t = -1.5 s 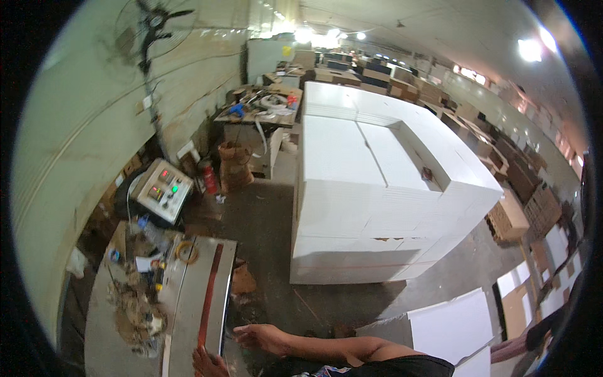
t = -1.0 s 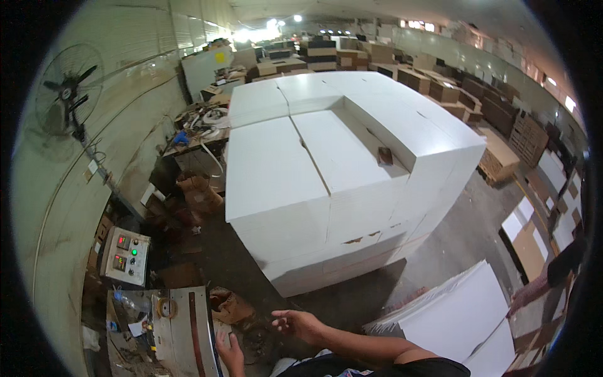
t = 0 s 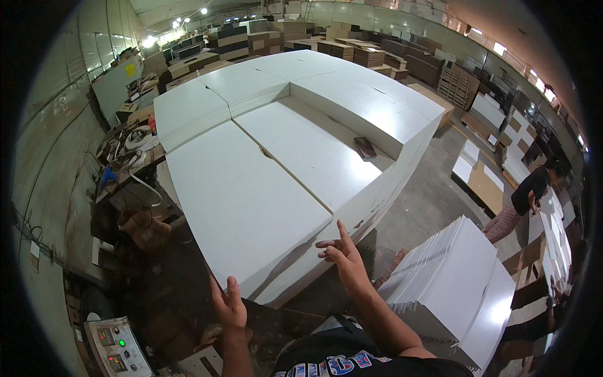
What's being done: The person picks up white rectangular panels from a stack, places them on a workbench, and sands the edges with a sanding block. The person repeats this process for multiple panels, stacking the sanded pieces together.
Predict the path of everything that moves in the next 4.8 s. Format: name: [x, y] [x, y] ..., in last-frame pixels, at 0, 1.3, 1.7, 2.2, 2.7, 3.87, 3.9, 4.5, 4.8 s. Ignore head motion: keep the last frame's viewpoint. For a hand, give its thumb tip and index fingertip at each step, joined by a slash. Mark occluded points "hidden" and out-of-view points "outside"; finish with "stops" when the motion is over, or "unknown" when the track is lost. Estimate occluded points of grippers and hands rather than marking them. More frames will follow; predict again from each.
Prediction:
white notched panel: [240, 193] [246, 196] [242, 201] [242, 202] [243, 206] [240, 210] stops
white notched panel: [306, 151] [306, 151] [306, 151] [306, 151] [306, 151] [306, 151] [306, 151] [306, 151] [321, 154]
left hand: [227, 278]/[212, 263] [242, 290]/[211, 276] [219, 297]/[198, 282] [194, 285]/[189, 273] [199, 286]/[194, 272] [360, 249]/[321, 221] [363, 245]/[323, 219] [357, 234]/[312, 221] [356, 234]/[310, 222]
right hand: [328, 246]/[338, 223] [321, 262]/[329, 229] [323, 261]/[319, 237] [313, 253]/[309, 226] [310, 231]/[303, 221] [380, 195]/[384, 179] [381, 194]/[385, 178] [381, 189]/[386, 174] [382, 185]/[387, 173]

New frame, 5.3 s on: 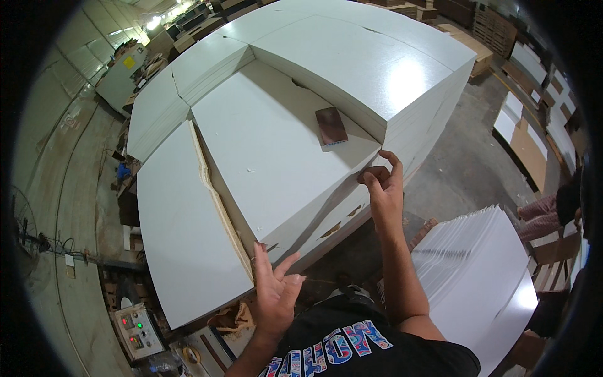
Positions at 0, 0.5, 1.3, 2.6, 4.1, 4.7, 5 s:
white notched panel: [185, 224] [185, 224] [185, 224] [188, 227] [198, 227] [194, 230] [195, 231]
left hand: [297, 275]/[256, 242] [301, 279]/[253, 246] [302, 282]/[259, 248] [258, 289]/[271, 278] [215, 311]/[211, 299] [188, 315]/[185, 309] [194, 317]/[186, 308]
right hand: [368, 175]/[380, 154] [369, 173]/[381, 152] [350, 187]/[385, 147] [320, 215]/[359, 170] [292, 241]/[323, 196] [261, 294]/[258, 256] [268, 290]/[263, 265]

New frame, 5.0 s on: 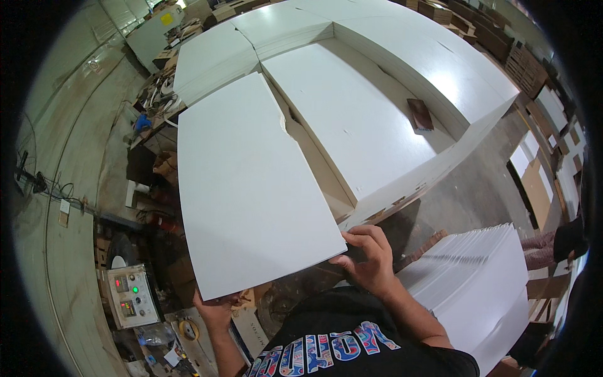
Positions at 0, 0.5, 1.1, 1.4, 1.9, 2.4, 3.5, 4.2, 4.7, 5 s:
white notched panel: [249, 187] [251, 186] [243, 187] [243, 188] [246, 198] [253, 192] [253, 182] [249, 176] [251, 172] [251, 168]
left hand: [220, 287]/[210, 276] [232, 290]/[210, 272] [192, 294]/[197, 273] [193, 292]/[198, 276] [216, 307]/[210, 288] [230, 287]/[223, 270] [239, 270]/[228, 254] [227, 275]/[209, 264] [256, 273]/[203, 264] [284, 267]/[241, 251]
right hand: [332, 260]/[342, 231] [331, 264]/[339, 236] [318, 280]/[323, 242] [316, 284]/[321, 243] [341, 270]/[336, 254] [344, 241]/[344, 230] [353, 223]/[377, 191] [335, 243]/[343, 214] [355, 215]/[369, 183] [353, 206]/[360, 178]

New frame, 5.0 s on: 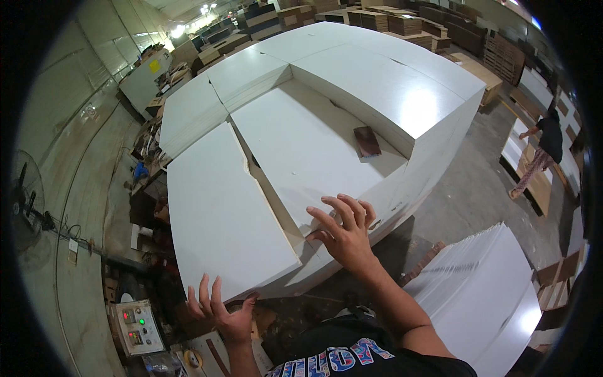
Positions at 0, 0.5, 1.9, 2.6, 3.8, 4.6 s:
left hand: [258, 294]/[218, 281] [243, 291]/[216, 286] [248, 298]/[222, 294] [310, 289]/[296, 261] [340, 283]/[329, 257] [333, 284]/[322, 259]
right hand: [312, 238]/[310, 213] [311, 240]/[308, 223] [303, 232]/[306, 219] [399, 188]/[411, 166] [401, 192]/[403, 173] [397, 193]/[404, 171]

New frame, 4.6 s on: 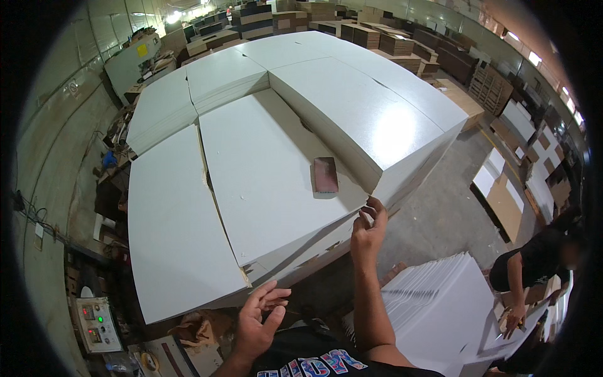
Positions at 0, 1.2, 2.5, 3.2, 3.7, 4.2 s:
white notched panel: [269, 170] [269, 170] [270, 169] [261, 164] [259, 159] [267, 163]
left hand: [282, 309]/[273, 282] [261, 312]/[262, 290] [262, 316]/[265, 294] [284, 283]/[275, 259] [249, 235]/[259, 226] [264, 242]/[263, 230]
right hand: [359, 220]/[368, 198] [376, 203]/[377, 196] [368, 217]/[375, 196] [354, 203]/[355, 205] [343, 191]/[341, 192] [355, 200]/[343, 183]

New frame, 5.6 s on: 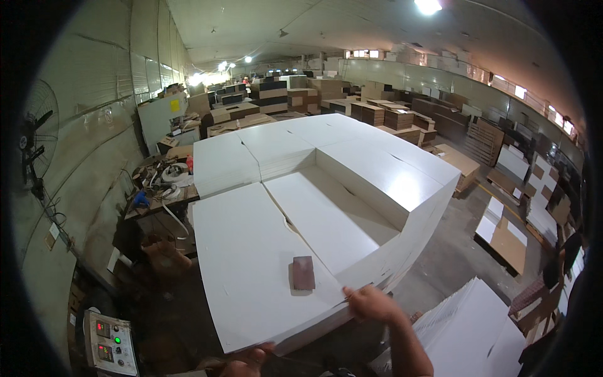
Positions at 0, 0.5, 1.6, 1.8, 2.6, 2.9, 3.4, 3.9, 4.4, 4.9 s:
white notched panel: [328, 215] [321, 220] [350, 239] [351, 238] [376, 226] [370, 219] [280, 266] [248, 272] [217, 287] [224, 267]
reddish-brown sanding block: [302, 273] [302, 273] [302, 273] [302, 273] [462, 203] [437, 228] [370, 237] stops
left hand: [259, 348]/[263, 345] [372, 296]/[333, 281] [355, 321]/[352, 312] [363, 309]/[354, 296] [378, 299]/[371, 288] [376, 314]/[363, 301] [263, 347]/[264, 322] [234, 336]/[215, 319] [241, 348]/[210, 332] [223, 328]/[205, 313]
right hand: [336, 292]/[348, 314] [336, 205]/[342, 204] [362, 245]/[358, 231] [335, 269]/[328, 250] [465, 202]/[469, 180] [438, 230]/[435, 213] [372, 235]/[375, 221] [330, 294]/[323, 276] [355, 289]/[351, 271] [345, 279]/[337, 267]

